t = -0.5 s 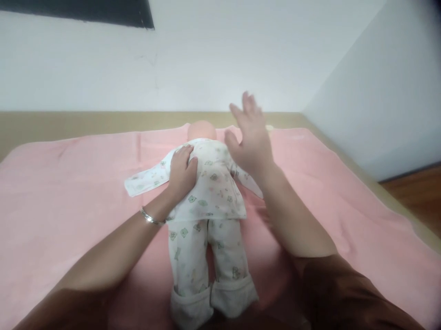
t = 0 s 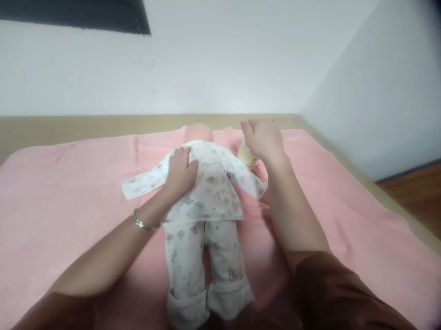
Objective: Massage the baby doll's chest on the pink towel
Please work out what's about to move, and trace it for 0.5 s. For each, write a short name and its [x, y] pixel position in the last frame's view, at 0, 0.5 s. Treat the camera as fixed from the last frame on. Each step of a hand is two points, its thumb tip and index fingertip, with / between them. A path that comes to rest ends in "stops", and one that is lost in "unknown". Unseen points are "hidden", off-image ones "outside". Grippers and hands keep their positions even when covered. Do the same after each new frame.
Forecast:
left hand: [197, 162]/[194, 148] [226, 122]/[244, 123]
right hand: [243, 119]/[243, 137] [252, 124]/[246, 137]

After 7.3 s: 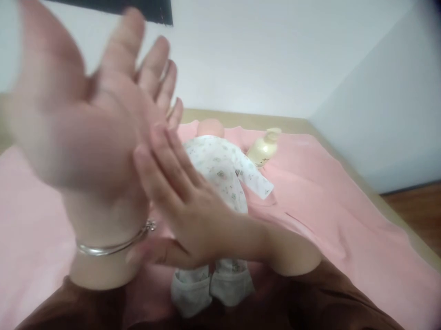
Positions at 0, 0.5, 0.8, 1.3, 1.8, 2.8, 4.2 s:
baby doll in white patterned pajamas: [219, 188] [219, 188] [219, 188] [208, 203] stops

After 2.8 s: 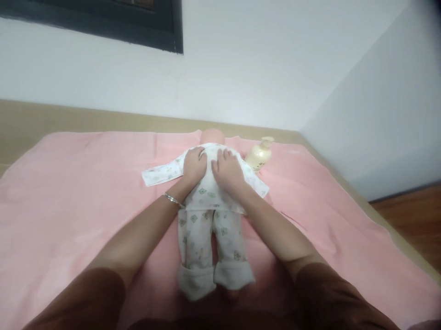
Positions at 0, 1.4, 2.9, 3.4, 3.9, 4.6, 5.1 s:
left hand: [203, 155]/[206, 149] [213, 160]/[208, 151] [208, 157]/[206, 155] [211, 160]/[215, 163] [209, 160]/[211, 163] stops
right hand: [213, 162]/[218, 151] [219, 156]/[219, 146] [218, 160]/[214, 161] [218, 158]/[218, 163] [217, 157]/[216, 159] [216, 161]/[212, 163] [215, 160]/[216, 158]

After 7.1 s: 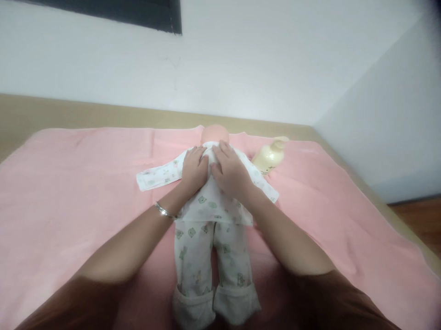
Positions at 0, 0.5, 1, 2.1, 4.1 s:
left hand: [205, 157]/[211, 150] [205, 157]/[211, 150] [205, 157]/[210, 150] [213, 159]/[212, 146] [128, 89]/[155, 71]
right hand: [215, 163]/[213, 148] [216, 162]/[211, 146] [223, 156]/[219, 139] [275, 126]/[264, 138] unknown

